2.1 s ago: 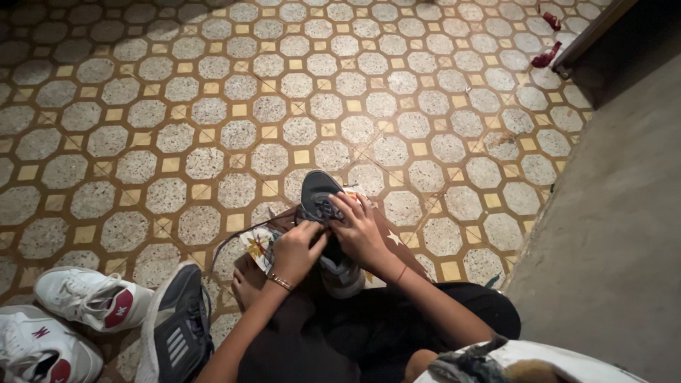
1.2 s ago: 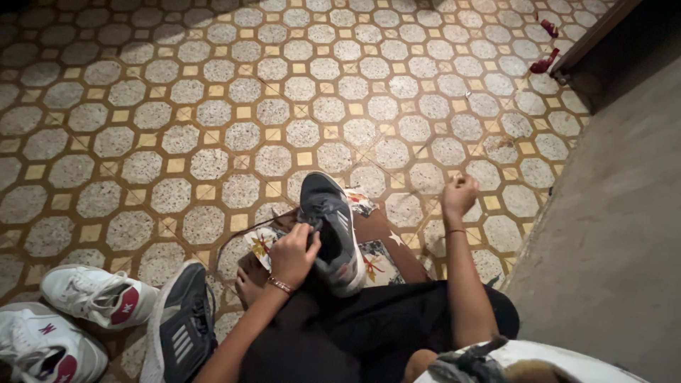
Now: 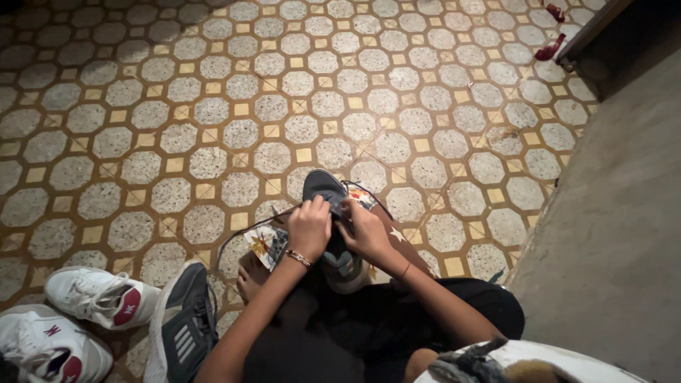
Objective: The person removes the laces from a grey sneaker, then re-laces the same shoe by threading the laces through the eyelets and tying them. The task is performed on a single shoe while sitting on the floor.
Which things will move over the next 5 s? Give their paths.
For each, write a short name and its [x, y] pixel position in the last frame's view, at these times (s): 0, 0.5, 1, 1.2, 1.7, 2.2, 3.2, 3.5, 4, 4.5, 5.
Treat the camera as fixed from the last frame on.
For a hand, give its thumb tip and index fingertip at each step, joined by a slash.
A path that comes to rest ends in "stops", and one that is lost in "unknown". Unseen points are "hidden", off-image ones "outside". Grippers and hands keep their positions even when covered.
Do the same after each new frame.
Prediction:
dark shoelace: [328, 204] [313, 207] [319, 205] [324, 205] [326, 207] [293, 207] [298, 202] [289, 212] [279, 219] [272, 212] [274, 212]
left hand: [330, 216]/[327, 212] [301, 206]/[299, 204] [314, 205]/[318, 191] [320, 213]/[327, 202] [320, 211]/[317, 213] [281, 208]/[280, 209] [324, 208]/[326, 208] [277, 184]/[272, 185] [254, 225]/[248, 226] [322, 212]/[311, 210] [316, 214]/[316, 214]

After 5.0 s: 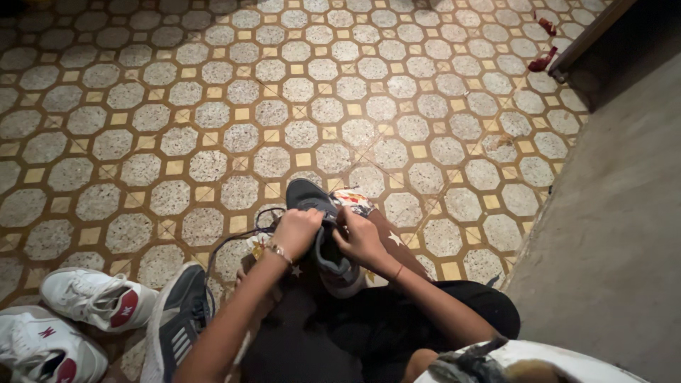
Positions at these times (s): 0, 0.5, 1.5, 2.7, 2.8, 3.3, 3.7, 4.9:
dark shoelace: [272, 220] [275, 219] [274, 227] [293, 221] [294, 218] [283, 220] stops
left hand: [314, 222]/[314, 223] [309, 204]/[306, 207] [326, 229]/[315, 223] [328, 230]/[320, 234] stops
right hand: [334, 230]/[341, 220] [336, 231]/[344, 222] [339, 238]/[352, 220] [357, 206]/[364, 205] [355, 207]/[366, 203] [334, 228]/[335, 218] [342, 227]/[336, 221] [337, 231]/[340, 223]

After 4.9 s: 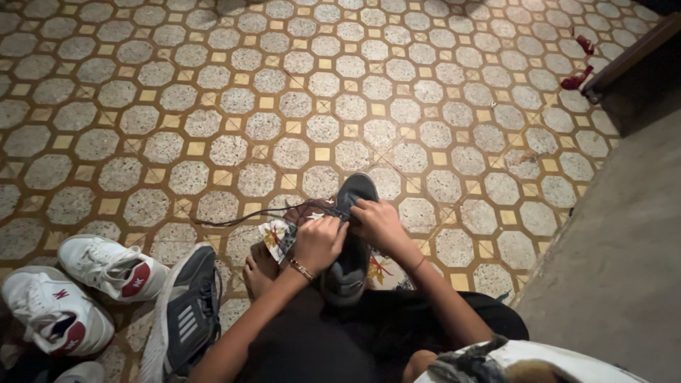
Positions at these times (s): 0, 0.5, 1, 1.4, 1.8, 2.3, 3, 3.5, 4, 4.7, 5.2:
grey sneaker: [350, 240] [351, 240] [352, 241] [353, 239] [342, 236] [346, 242] [347, 242] [341, 233] [338, 236] [339, 237] [333, 235]
dark shoelace: [302, 206] [358, 212] [334, 212] [323, 209] [346, 208] [346, 211] [351, 211] [331, 204] [337, 205] [336, 209] [306, 205]
left hand: [345, 226]/[335, 229] [342, 226]/[331, 229] [344, 227]/[332, 229] [344, 226]/[335, 226] [328, 223]/[317, 230] [340, 224]/[338, 213] [350, 212]/[347, 208] [322, 194]/[317, 192] [323, 207]/[330, 197] [338, 200]/[338, 196] [286, 208]/[281, 206]
right hand: [353, 225]/[357, 217] [428, 183]/[433, 186] [369, 211]/[372, 202] [355, 227]/[355, 221] [488, 169]/[498, 168] [351, 222]/[363, 224] [355, 233]/[364, 218] [353, 236]/[351, 217] stops

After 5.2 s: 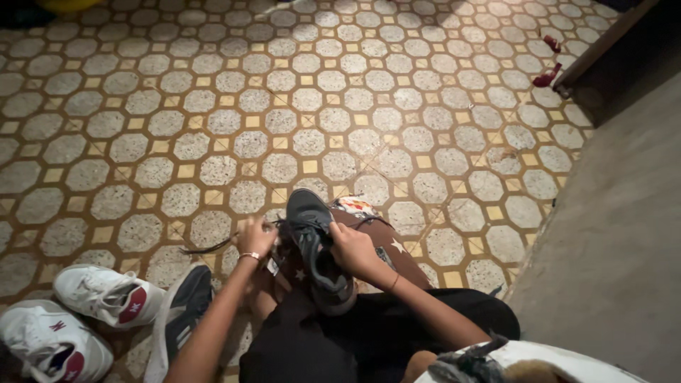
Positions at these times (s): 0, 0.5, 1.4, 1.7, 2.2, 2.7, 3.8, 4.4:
grey sneaker: [319, 250] [322, 253] [316, 253] [316, 252] [320, 255] [334, 265] [338, 256] [336, 257]
dark shoelace: [292, 222] [275, 225] [241, 233] [252, 230] [241, 235] [251, 234] [268, 235] [263, 239]
left hand: [272, 226]/[267, 225] [322, 233]/[320, 227] [229, 239]/[218, 239] [252, 226]/[239, 223] [319, 249]/[303, 242] [322, 249]/[315, 246] [319, 236]/[309, 240] [326, 243]/[316, 239]
right hand: [335, 246]/[333, 230] [333, 247]/[332, 226] [332, 249]/[333, 233] [332, 247]/[332, 234] [333, 248]/[334, 232] [327, 235]/[331, 230] [355, 225]/[357, 216] [328, 239]/[332, 239]

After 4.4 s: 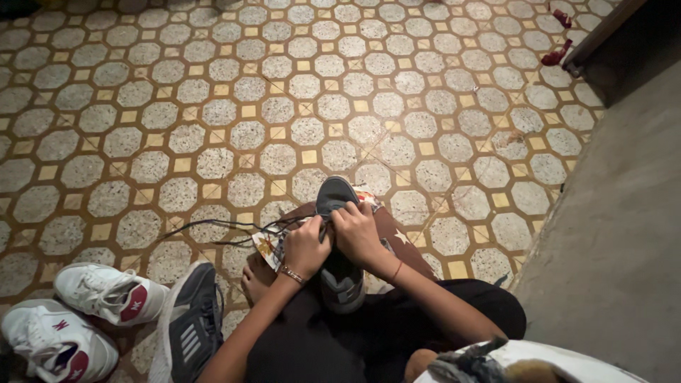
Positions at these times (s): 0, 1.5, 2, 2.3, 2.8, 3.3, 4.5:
dark shoelace: [266, 228] [276, 224] [286, 225] [283, 226] [332, 216] [340, 214] [314, 212]
left hand: [330, 231]/[320, 227] [333, 226]/[322, 229] [331, 227]/[320, 230] [336, 226]/[325, 231] [322, 228]/[313, 233] [338, 228]/[336, 216] [293, 203]/[298, 208]
right hand: [332, 227]/[336, 227] [355, 218]/[356, 217] [370, 216]/[367, 207] [346, 227]/[346, 225] [463, 173]/[480, 169] [344, 236]/[361, 210] [348, 231]/[350, 215]

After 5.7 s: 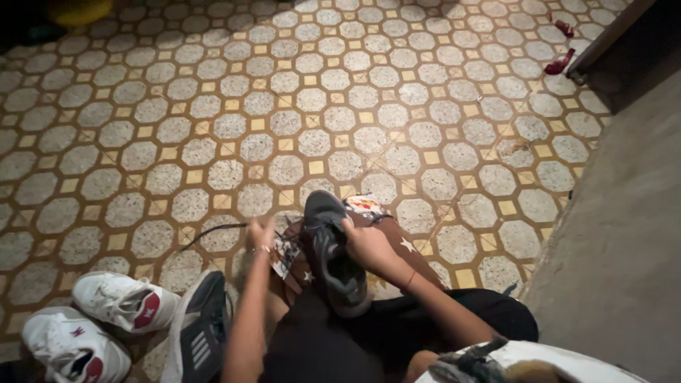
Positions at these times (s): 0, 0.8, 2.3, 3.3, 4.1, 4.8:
dark shoelace: [283, 227] [279, 222] [258, 227] [244, 230] [241, 233] [234, 239]
left hand: [276, 216]/[267, 215] [330, 222]/[328, 221] [317, 216]/[312, 213] [187, 210]/[183, 198] [312, 229]/[307, 226] [330, 236]/[325, 231]
right hand: [350, 239]/[344, 220] [349, 238]/[346, 223] [350, 242]/[348, 216] [358, 235]/[360, 216] [334, 242]/[335, 238] [335, 233]/[334, 228]

